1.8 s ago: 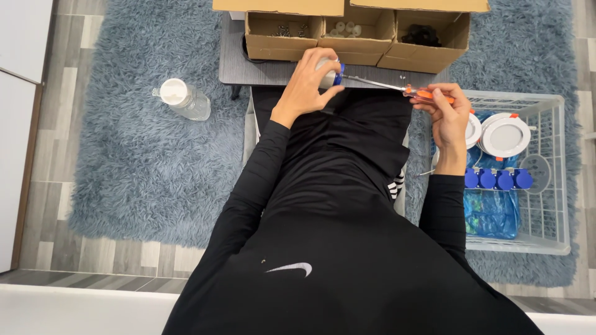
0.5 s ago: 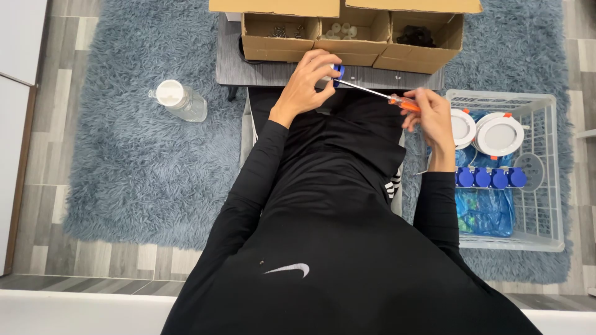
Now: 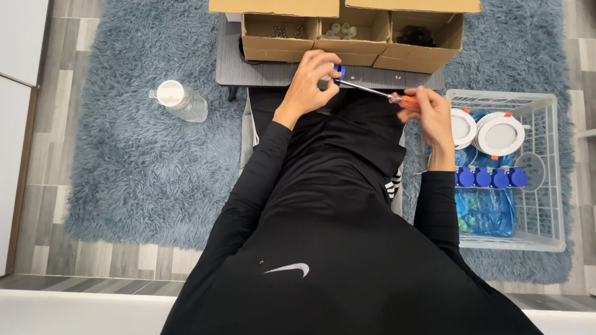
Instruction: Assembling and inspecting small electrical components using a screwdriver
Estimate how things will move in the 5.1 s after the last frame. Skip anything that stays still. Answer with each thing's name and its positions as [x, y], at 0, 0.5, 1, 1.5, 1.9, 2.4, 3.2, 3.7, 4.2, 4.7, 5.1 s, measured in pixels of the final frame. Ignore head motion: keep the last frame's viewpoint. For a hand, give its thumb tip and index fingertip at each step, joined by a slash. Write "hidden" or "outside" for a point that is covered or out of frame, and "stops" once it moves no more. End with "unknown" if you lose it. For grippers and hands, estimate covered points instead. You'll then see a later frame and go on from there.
orange-handled screwdriver: [389, 97] [393, 97] [403, 95] [403, 90] [404, 83] [402, 87] [392, 92] [390, 97] stops
left hand: [332, 84]/[335, 80] [333, 83]/[336, 80] [341, 77]/[345, 71] [292, 31]/[291, 32] [333, 84]/[333, 60] [328, 92]/[334, 69] [331, 84]/[332, 78] [331, 86]/[333, 80] stops
right hand: [416, 91]/[407, 92] [414, 97]/[410, 94] [425, 99]/[422, 92] [427, 95]/[423, 89] [428, 95]/[428, 83] [435, 88]/[432, 84] [425, 91]/[422, 89] [411, 98]/[412, 95] stops

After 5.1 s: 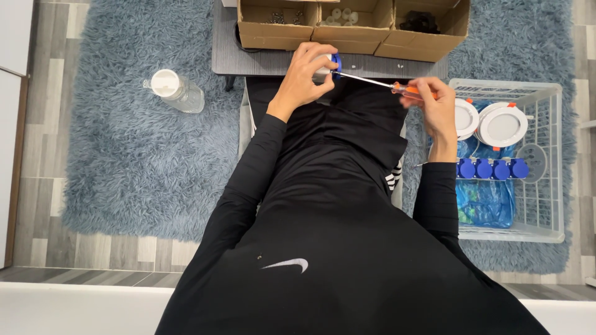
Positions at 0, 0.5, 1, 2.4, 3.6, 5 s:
orange-handled screwdriver: [391, 87] [392, 85] [397, 86] [329, 127] [335, 129] [335, 129]
right hand: [418, 82]/[413, 82] [416, 83]/[413, 81] [420, 85]/[419, 83] [351, 128]/[348, 122] [332, 129]/[337, 122] [340, 118]/[339, 123]

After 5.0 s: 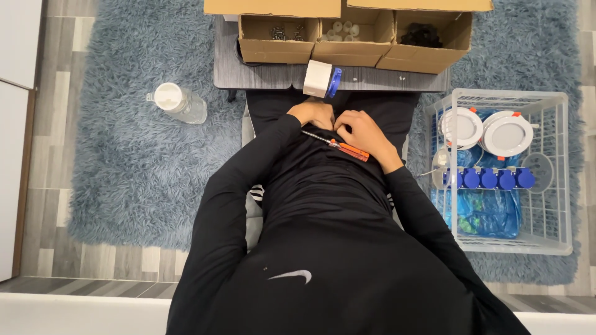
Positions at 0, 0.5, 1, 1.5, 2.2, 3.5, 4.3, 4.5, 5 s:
orange-handled screwdriver: [335, 144] [335, 144] [335, 144] [335, 144] [335, 144] [335, 144] [336, 136] [356, 133] [356, 129]
blue and black socket: [334, 82] [334, 82] [334, 82] [335, 85] [341, 103] [282, 83] [279, 84] [265, 87] [274, 90]
left hand: [326, 131]/[324, 125] [332, 122]/[332, 127] [337, 122]/[334, 125] [324, 133]/[330, 125] [326, 91]/[332, 73] [298, 102]/[281, 63] [294, 105]/[283, 64] [291, 98]/[254, 75] [286, 101]/[280, 74]
right hand: [340, 126]/[338, 131] [340, 124]/[334, 128] [345, 100]/[335, 101] [320, 100]/[330, 69] [330, 121]/[357, 97] [451, 34]/[453, 27] [343, 144]/[341, 136] [364, 142]/[358, 131] [367, 141]/[366, 121]

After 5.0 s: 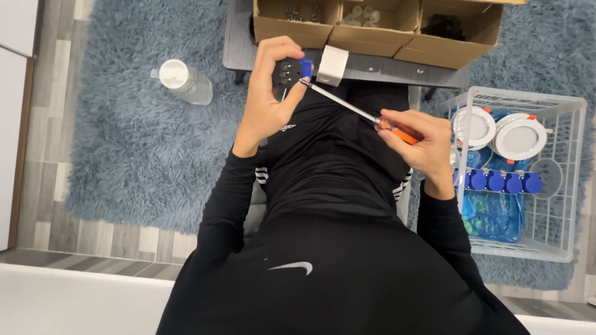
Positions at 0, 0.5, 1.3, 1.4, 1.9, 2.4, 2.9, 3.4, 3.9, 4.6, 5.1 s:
orange-handled screwdriver: [374, 120] [375, 114] [367, 124] [364, 123] [370, 127] [370, 125] [374, 125] [378, 119] [373, 119] [367, 123] [364, 131]
blue and black socket: [292, 73] [299, 79] [297, 84] [296, 84] [298, 85] [302, 84] [300, 79] [305, 81] [302, 80] [302, 74] [311, 87]
left hand: [304, 85]/[302, 55] [310, 90]/[310, 67] [317, 78]/[315, 81] [316, 78]/[315, 74] [320, 80]/[319, 83] [321, 70]/[315, 82] [317, 66]/[314, 76] [328, 72]/[317, 78] [330, 71]/[316, 77] [326, 61]/[315, 74] [337, 77]/[326, 90]
right hand: [382, 134]/[384, 113] [382, 127]/[387, 109] [374, 142]/[375, 127] [376, 142]/[373, 127] [380, 142]/[374, 130] [374, 137]/[372, 124] [381, 136]/[382, 124] [382, 128]/[386, 114] [377, 129]/[380, 116] [372, 134]/[373, 120] [374, 138]/[366, 127]

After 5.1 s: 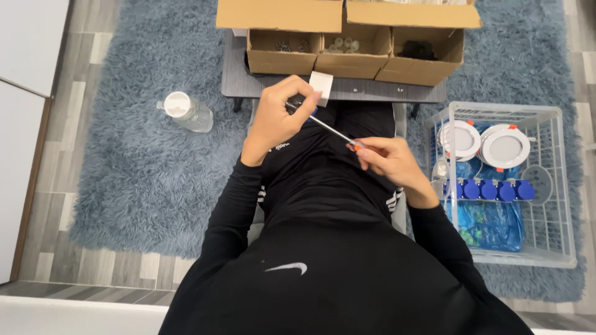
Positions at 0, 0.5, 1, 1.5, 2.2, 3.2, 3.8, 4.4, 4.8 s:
orange-handled screwdriver: [350, 141] [356, 133] [353, 135] [346, 143] [347, 141] [338, 147] [337, 142] [342, 129] [338, 137]
blue and black socket: [298, 103] [291, 94] [291, 93] [290, 94] [286, 90] [282, 89] [281, 85] [268, 65] [329, 108]
left hand: [319, 93]/[311, 105] [312, 80]/[303, 94] [313, 78]/[300, 94] [316, 80]/[299, 95] [312, 78]/[296, 93] [307, 73]/[295, 92] [301, 66]/[294, 85] [295, 81]/[271, 34] [319, 91]/[339, 90]
right hand: [362, 149]/[353, 140] [363, 146]/[365, 131] [359, 145]/[358, 132] [357, 151]/[348, 149] [357, 151]/[348, 144] [347, 154]/[337, 151] [344, 154]/[340, 145] [347, 140]/[350, 132] [341, 135]/[352, 102]

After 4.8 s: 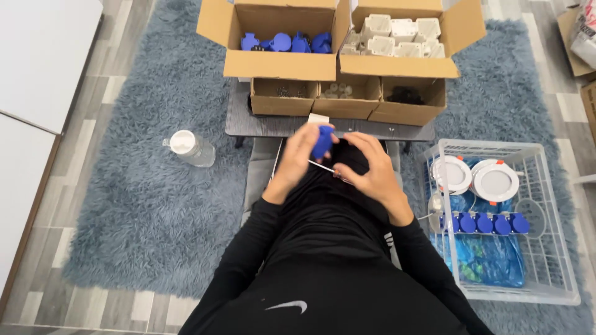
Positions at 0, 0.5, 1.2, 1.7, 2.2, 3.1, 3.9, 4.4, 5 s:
blue and black socket: [322, 142] [342, 163] [345, 173] [340, 173] [344, 173] [342, 149] [302, 51] hidden hidden
left hand: [313, 127]/[331, 126] [333, 144]/[352, 147] [340, 151]/[357, 171] [336, 148]/[352, 158] [339, 154]/[353, 155] [345, 163]/[349, 133] [309, 56]/[300, 50] [314, 152]/[316, 112] [337, 145]/[324, 113]
right hand: [334, 167]/[343, 137] [326, 176]/[340, 141] [353, 171]/[354, 156] [327, 183]/[344, 152] [329, 184]/[347, 154] [350, 164]/[362, 137] [352, 150]/[361, 126] [348, 141]/[350, 131] [354, 132]/[355, 127]

